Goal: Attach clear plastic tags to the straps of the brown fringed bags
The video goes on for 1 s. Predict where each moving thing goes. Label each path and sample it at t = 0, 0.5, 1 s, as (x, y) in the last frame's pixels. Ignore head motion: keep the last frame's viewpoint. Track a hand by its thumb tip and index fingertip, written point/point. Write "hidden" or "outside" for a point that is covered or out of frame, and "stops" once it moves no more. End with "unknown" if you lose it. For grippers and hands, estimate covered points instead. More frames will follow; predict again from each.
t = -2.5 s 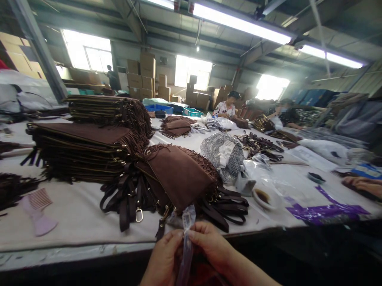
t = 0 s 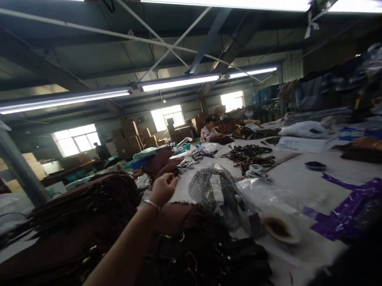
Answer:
brown fringed bag: (160, 163) (149, 180) (149, 180)
left hand: (176, 177)/(174, 175) (157, 249)/(154, 243) (156, 246)/(154, 267)

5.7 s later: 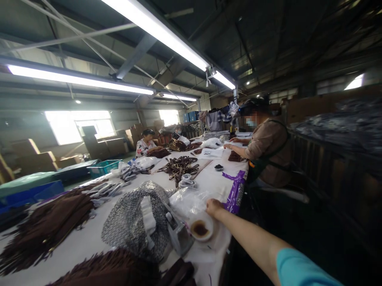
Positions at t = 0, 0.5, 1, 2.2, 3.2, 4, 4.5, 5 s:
brown fringed bag: (101, 273) (101, 273) outside outside outside outside outside outside
clear plastic sleeve: hidden (201, 206) outside outside hidden outside outside outside
right hand: (204, 204)/(207, 203) (204, 208)/(207, 213) outside outside outside unknown

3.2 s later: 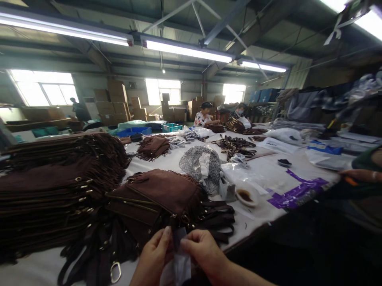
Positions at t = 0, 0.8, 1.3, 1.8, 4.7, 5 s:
clear plastic sleeve: (180, 258) (168, 231) (170, 227) (167, 229) (171, 231) (173, 231)
left hand: (173, 228)/(177, 233) (167, 220)/(169, 224) (174, 214)/(173, 225) (169, 223)/(172, 225) (173, 225)/(176, 237) (173, 231)/(177, 238)
right hand: (181, 243)/(183, 248) (170, 226)/(174, 238) (179, 226)/(176, 221) (171, 221)/(172, 220) (225, 202)/(225, 207) (179, 232)/(180, 244)

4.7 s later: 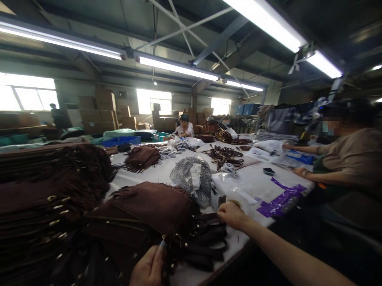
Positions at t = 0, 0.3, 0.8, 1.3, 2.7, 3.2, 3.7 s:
clear plastic sleeve: (161, 253) (163, 253) (162, 251) (164, 253) (164, 256) (160, 250) (150, 252)
left hand: (164, 246)/(167, 259) (163, 253)/(168, 260) (158, 261)/(165, 257) (165, 251)/(168, 262) (169, 254)/(173, 260) (163, 255)/(164, 265) (149, 249)/(143, 242)
right hand: (217, 214)/(217, 220) (170, 253)/(171, 267) (164, 246)/(166, 254) (170, 252)/(170, 258) (171, 245)/(168, 258) (161, 246)/(155, 252) (195, 263)/(193, 249)

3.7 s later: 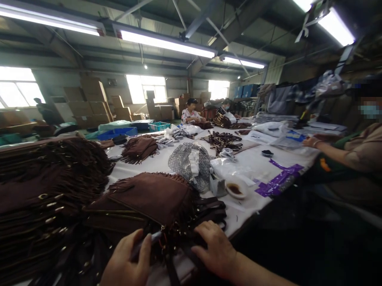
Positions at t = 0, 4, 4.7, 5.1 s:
clear plastic sleeve: (149, 241) (138, 241) stops
right hand: (195, 248)/(193, 234) (197, 257)/(197, 259) (199, 262)/(197, 265) (197, 264)/(193, 263)

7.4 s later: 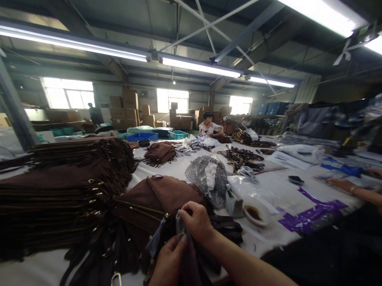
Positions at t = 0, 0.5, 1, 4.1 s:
clear plastic sleeve: (182, 234) (180, 227) (181, 236) (172, 241)
left hand: (188, 235)/(190, 236) (185, 238)/(187, 243) (182, 227)/(186, 232) (174, 247)/(177, 260)
right hand: (181, 210)/(182, 214) (180, 202)/(181, 205) (178, 211)/(181, 218) (178, 234)/(172, 229)

